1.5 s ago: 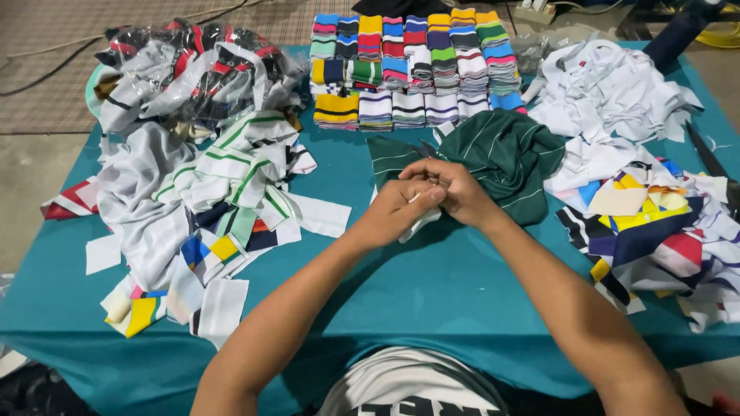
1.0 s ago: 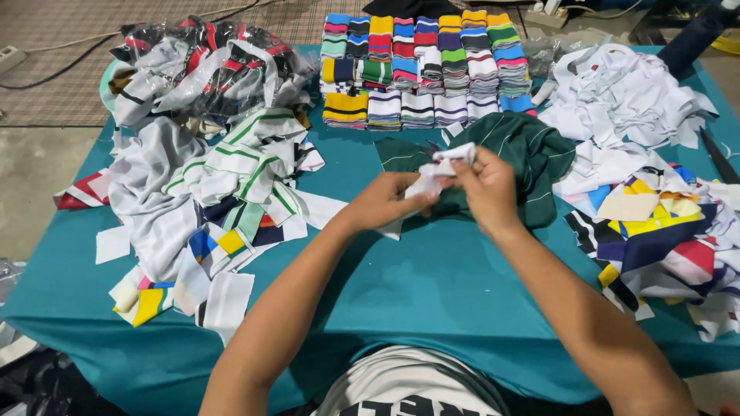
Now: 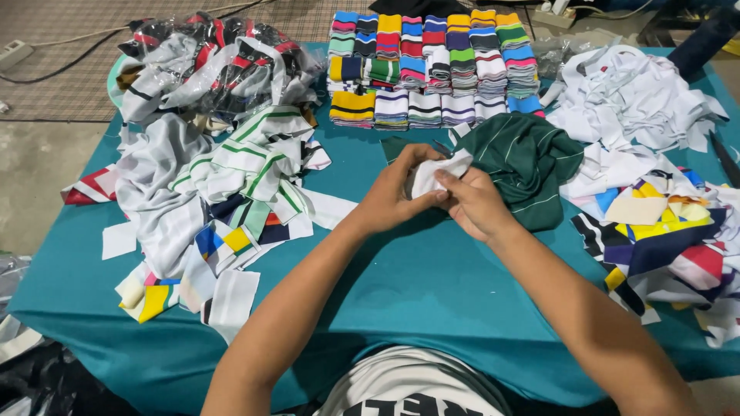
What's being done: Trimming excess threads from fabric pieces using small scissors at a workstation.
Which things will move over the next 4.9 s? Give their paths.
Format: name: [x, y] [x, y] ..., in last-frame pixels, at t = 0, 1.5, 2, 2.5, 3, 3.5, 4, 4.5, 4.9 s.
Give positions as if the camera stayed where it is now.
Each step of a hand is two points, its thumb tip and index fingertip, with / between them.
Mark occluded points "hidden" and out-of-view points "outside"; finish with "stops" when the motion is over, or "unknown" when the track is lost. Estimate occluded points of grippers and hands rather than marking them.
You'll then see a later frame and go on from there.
white fabric strip: [437, 174] [591, 118] hidden hidden hidden hidden hidden hidden hidden
dark green pinstriped fabric with white edge: [509, 165] [509, 165] [493, 177] [489, 189] [454, 174] [394, 160] [431, 190] [416, 183] [420, 192]
small red-handled thread snips: [446, 153] [446, 153] [438, 169] [459, 165] [542, 123] [486, 178] [501, 166] [497, 168] [488, 188]
left hand: [448, 195]/[440, 154] [434, 204]/[435, 189] [425, 167]/[420, 190] [436, 211]/[431, 176] [353, 123]/[373, 129] [245, 125]/[256, 126] [429, 198]/[427, 174] [305, 138]/[315, 142] [375, 142]/[368, 129]
right hand: [435, 171]/[432, 165] [579, 110]/[585, 101] [457, 181]/[447, 168] [464, 178]/[468, 175] [525, 141]/[519, 122] [476, 199]/[464, 185] [485, 169]/[486, 162] [483, 181]/[482, 166] [463, 199]/[459, 193]

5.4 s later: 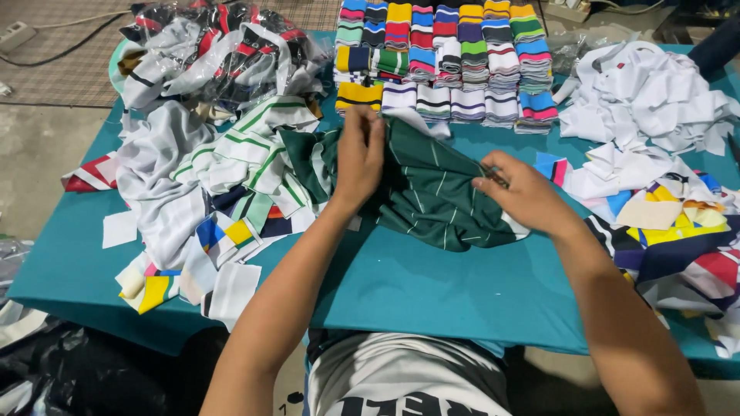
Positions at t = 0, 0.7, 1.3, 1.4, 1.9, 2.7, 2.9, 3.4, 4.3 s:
dark green pinstriped fabric with white edge: [416, 181] [386, 161] [410, 164] [417, 160] [462, 181] [399, 161] [398, 173] [422, 180] [443, 169]
small red-handled thread snips: [495, 176] [549, 151] [568, 150] [585, 139] [659, 123] [575, 133] [527, 163] [525, 141] [555, 139]
left hand: [376, 122]/[375, 118] [283, 103]/[265, 85] [391, 146]/[387, 136] [402, 163]/[397, 128] [436, 202]/[423, 188] [314, 99]/[316, 113] [330, 105]/[346, 123] [380, 126]/[387, 138] [448, 243]/[440, 206]
right hand: [478, 184]/[478, 176] [513, 159]/[529, 168] [531, 167]/[534, 145] [551, 142]/[570, 150] [634, 106]/[651, 106] [541, 132]/[544, 137] [497, 159]/[516, 170] [501, 141]/[507, 133] [535, 142]/[536, 136]

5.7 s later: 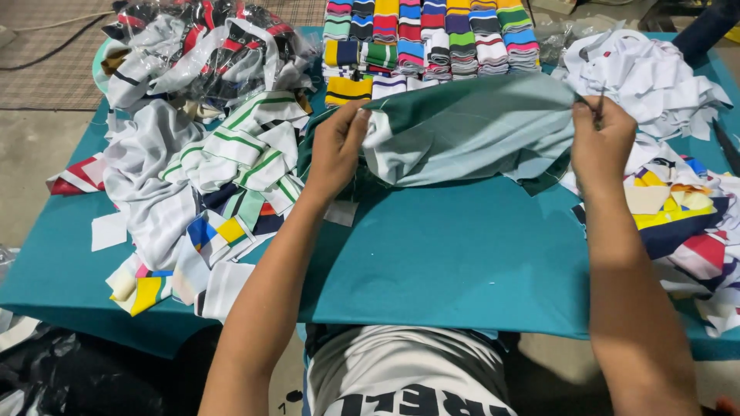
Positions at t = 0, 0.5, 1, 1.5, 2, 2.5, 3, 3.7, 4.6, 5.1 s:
dark green pinstriped fabric with white edge: [457, 133] [441, 150] [445, 147] [503, 142] [468, 153] [467, 139] [472, 146] [460, 151] [449, 147] [457, 148]
small red-handled thread snips: [599, 112] [580, 122] [590, 120] [598, 118] [606, 116] hidden hidden [460, 176] [484, 159] [557, 129]
left hand: [365, 112]/[380, 109] [369, 115]/[386, 137] [422, 199]/[436, 138] [393, 163]/[396, 143] [354, 115]/[346, 105] [353, 116]/[361, 94] [424, 150]/[464, 202] [400, 143]/[414, 140] [340, 116]/[347, 88] [386, 134]/[399, 117]
right hand: [580, 107]/[572, 106] [543, 111]/[563, 86] [525, 128]/[522, 121] [621, 100]/[623, 88] [575, 101]/[576, 103] [554, 106]/[560, 101] [474, 157]/[486, 158] [461, 183]/[444, 152] [477, 177]/[476, 152] [529, 144]/[561, 126]

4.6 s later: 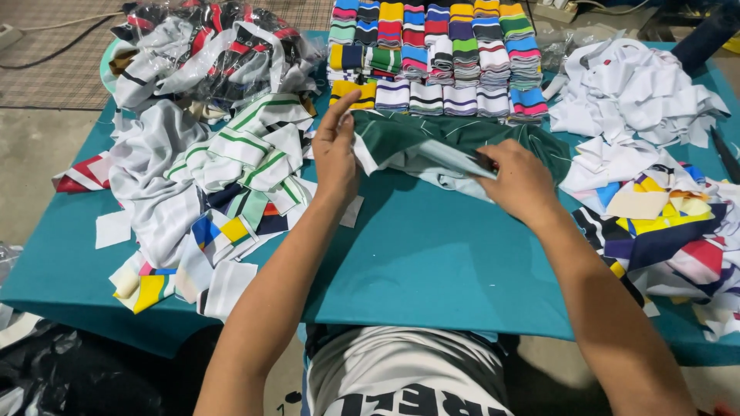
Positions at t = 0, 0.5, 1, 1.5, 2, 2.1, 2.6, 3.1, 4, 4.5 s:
dark green pinstriped fabric with white edge: [451, 150] [459, 151] [461, 151] [459, 149] [465, 145] [474, 144] [480, 147] stops
small red-handled thread snips: [486, 163] [557, 135] [471, 169] [474, 162] [507, 124] [477, 140] [453, 181] [442, 188] stops
left hand: [344, 119]/[352, 91] [390, 136]/[403, 120] [398, 165]/[419, 157] [391, 145]/[412, 129] [441, 140]/[435, 104] [433, 143]/[425, 106] [433, 158]/[425, 104] [430, 166]/[422, 102] [431, 169]/[429, 104] [433, 170]/[430, 104]
right hand: [478, 180]/[477, 156] [530, 149]/[561, 131] [463, 173]/[462, 167] [465, 165]/[461, 150] [483, 132]/[489, 121] [468, 154]/[459, 147] [462, 155]/[437, 192] [446, 165]/[421, 184] [448, 170]/[431, 190] [449, 171]/[433, 189]

